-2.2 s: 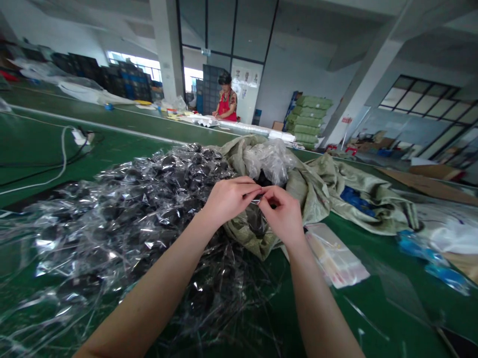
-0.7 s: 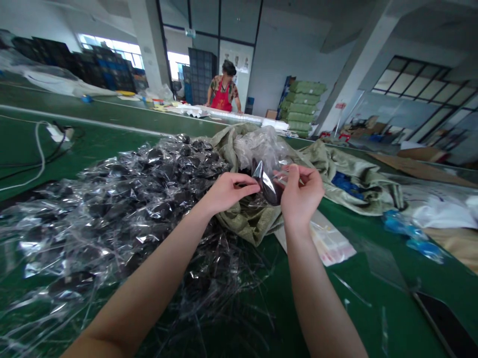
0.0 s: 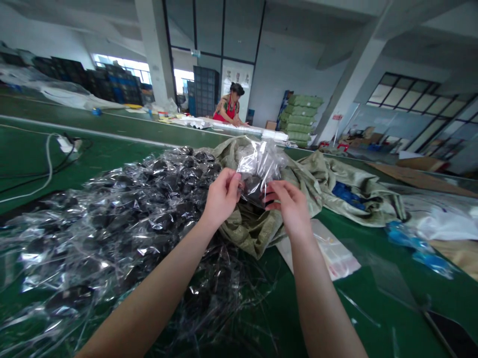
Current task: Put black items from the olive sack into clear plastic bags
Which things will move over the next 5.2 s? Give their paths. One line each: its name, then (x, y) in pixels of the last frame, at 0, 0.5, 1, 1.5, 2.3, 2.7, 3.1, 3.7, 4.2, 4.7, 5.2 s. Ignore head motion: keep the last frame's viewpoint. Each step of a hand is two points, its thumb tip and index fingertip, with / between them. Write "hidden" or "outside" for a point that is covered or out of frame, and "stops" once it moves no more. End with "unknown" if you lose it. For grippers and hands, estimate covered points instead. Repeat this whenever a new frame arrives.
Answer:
black oval item in clear bag: (256, 191) (235, 178) (252, 191) (257, 190) (251, 191) (256, 191) (255, 190) (259, 198) (258, 197) (260, 191) (262, 192)
left hand: (239, 176)/(238, 185) (228, 169)/(225, 181) (246, 177)/(240, 186) (244, 178)/(238, 189) (243, 176)/(241, 183) (246, 177)/(243, 184) (244, 180)/(242, 180) (244, 186)/(246, 181) (251, 184)/(245, 182) (254, 185)/(246, 194) (254, 186)/(247, 195)
right hand: (273, 181)/(270, 185) (276, 185)/(274, 190) (264, 185)/(260, 188) (276, 182)/(275, 187) (268, 184)/(266, 189) (272, 182)/(271, 186) (273, 182)/(273, 186) (277, 187)/(276, 187) (277, 190)/(271, 191) (280, 185)/(278, 176) (273, 195)/(264, 185)

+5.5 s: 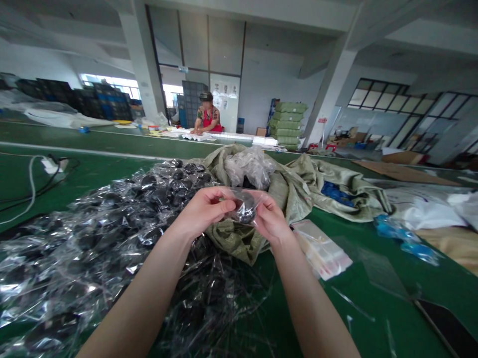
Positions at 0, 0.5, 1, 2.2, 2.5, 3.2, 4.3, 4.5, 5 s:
black oval item in clear bag: (243, 208) (188, 142) hidden hidden hidden hidden hidden hidden hidden
black oval item: hidden hidden hidden (269, 210) (266, 211) (260, 210) (296, 196) (305, 192) (311, 194)
left hand: (238, 203)/(232, 205) (193, 154)/(186, 153) (215, 174)/(207, 167) (262, 211)/(265, 204) (255, 216)/(260, 208) (248, 220)/(249, 222) (287, 298)/(287, 287) (279, 269)/(285, 269) (281, 251)/(278, 252)
right hand: (257, 204)/(246, 195) (285, 185)/(282, 186) (291, 215)/(293, 218) (280, 237)/(288, 214) (262, 221)/(266, 202) (259, 220)/(263, 203) (294, 207)/(303, 191) (302, 205)/(309, 190) (310, 204)/(315, 187)

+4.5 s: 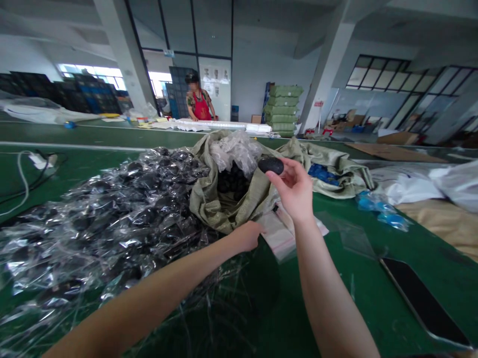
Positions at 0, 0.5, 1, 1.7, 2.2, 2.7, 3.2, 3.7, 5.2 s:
black oval item: (270, 165) (275, 166) (282, 163) (268, 173) (225, 206) hidden hidden hidden hidden
small clear plastic bag: hidden (272, 229) (273, 212) (236, 183) (218, 184) (217, 181) (230, 184) (227, 194) (219, 178)
left hand: (259, 240)/(265, 240) (264, 226)/(262, 228) (265, 215)/(267, 213) (231, 189)/(218, 181) (205, 179)/(206, 177) (211, 178)/(206, 185) (224, 190)/(218, 192) (221, 197)/(215, 196) (216, 186)/(209, 199)
right hand: (266, 176)/(276, 163) (272, 174)/(280, 160) (280, 172)/(289, 159) (262, 179)/(272, 166) (225, 213)/(227, 204) (226, 180)/(235, 190) (241, 173)/(241, 183) (236, 191)/(230, 189) (232, 181)/(234, 186)

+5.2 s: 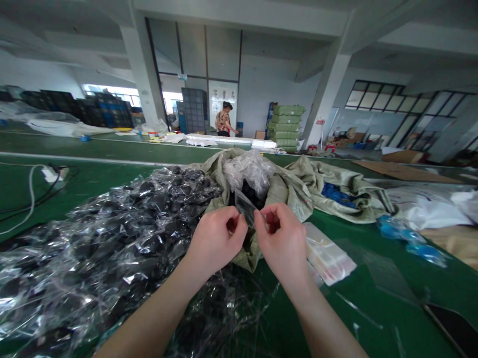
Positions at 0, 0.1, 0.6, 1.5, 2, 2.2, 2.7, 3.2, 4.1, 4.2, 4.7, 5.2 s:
black oval item: hidden hidden hidden hidden (239, 234) (248, 222) (237, 208) (239, 214) (244, 208) stops
small clear plastic bag: (246, 209) (246, 208) (246, 211) (234, 210) (227, 209) (231, 213) (223, 207) (225, 206) (222, 199) (223, 200) (227, 211) (226, 215)
left hand: (242, 217)/(234, 234) (242, 218)/(234, 235) (236, 217)/(230, 232) (229, 215)/(222, 230) (221, 209)/(219, 217) (223, 210)/(220, 217) (225, 209)/(222, 217) (225, 206)/(224, 216) (234, 216)/(233, 219) (237, 220)/(238, 220) (235, 212)/(237, 210) (238, 211)/(242, 208)
right hand: (261, 213)/(263, 219) (261, 214)/(263, 219) (262, 213)/(263, 220) (256, 214)/(258, 221) (244, 241)/(241, 238) (247, 225)/(248, 218) (239, 217)/(241, 206) (242, 220)/(241, 209) (254, 208)/(246, 210) (253, 208)/(247, 210) (255, 209)/(251, 206) (254, 211)/(251, 203)

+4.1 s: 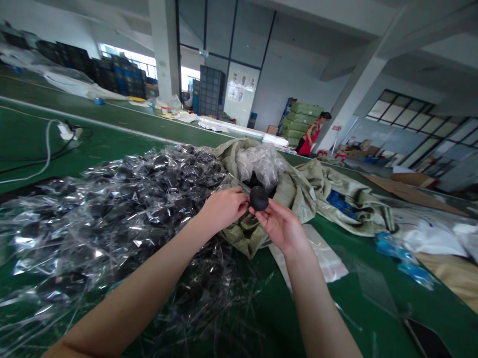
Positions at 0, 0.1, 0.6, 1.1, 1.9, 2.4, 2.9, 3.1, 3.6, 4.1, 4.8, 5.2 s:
small clear plastic bag: (236, 186) (236, 187) (241, 198) (242, 201) (247, 192) (246, 192) (242, 187) (242, 191) (248, 194) (253, 202) (255, 204) (255, 207)
left hand: (245, 204)/(243, 207) (248, 208)/(247, 209) (250, 201)/(251, 199) (255, 199)/(259, 198) (242, 209)/(237, 215) (252, 211)/(245, 203) (244, 203)/(242, 205) (241, 198)/(239, 202) (245, 202)/(244, 205) (249, 204)/(248, 209) stops
right hand: (268, 199)/(260, 200) (268, 199)/(260, 200) (270, 200)/(265, 198) (269, 202)/(266, 194) (271, 200)/(271, 191) (270, 198)/(267, 197) (264, 200)/(262, 199) (257, 205)/(257, 200) (255, 210)/(258, 198) (256, 211)/(263, 196) (257, 211)/(265, 195) (253, 215)/(260, 196)

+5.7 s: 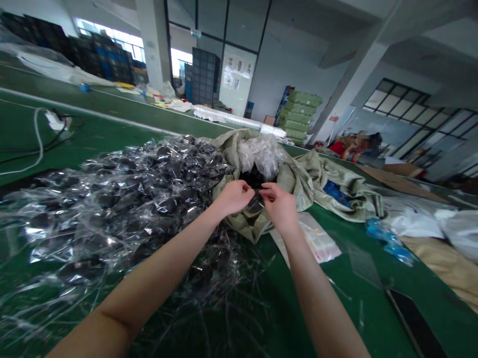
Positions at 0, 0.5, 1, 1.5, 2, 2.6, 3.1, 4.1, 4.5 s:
black oval item: (254, 206) (252, 197) (237, 207) (238, 204) (241, 187) (250, 193) (254, 192) (252, 194) (251, 204)
small clear plastic bag: (254, 204) (251, 192) (237, 198) (243, 194) (243, 180) (251, 189) (254, 189) (253, 189) (250, 197)
left hand: (250, 192)/(252, 194) (250, 190)/(249, 198) (242, 185)/(249, 185) (246, 177)/(245, 184) (236, 163)/(234, 168) (245, 171)/(244, 176) (243, 171)/(243, 176) (246, 170)/(246, 179) (244, 173)/(242, 172)
right hand: (267, 196)/(260, 186) (263, 183)/(250, 176) (248, 181)/(242, 182) (263, 167)/(264, 154) (256, 181)/(254, 181) (267, 182)/(263, 185) (274, 180)/(272, 183) (269, 180)/(266, 181) (259, 183)/(256, 184)

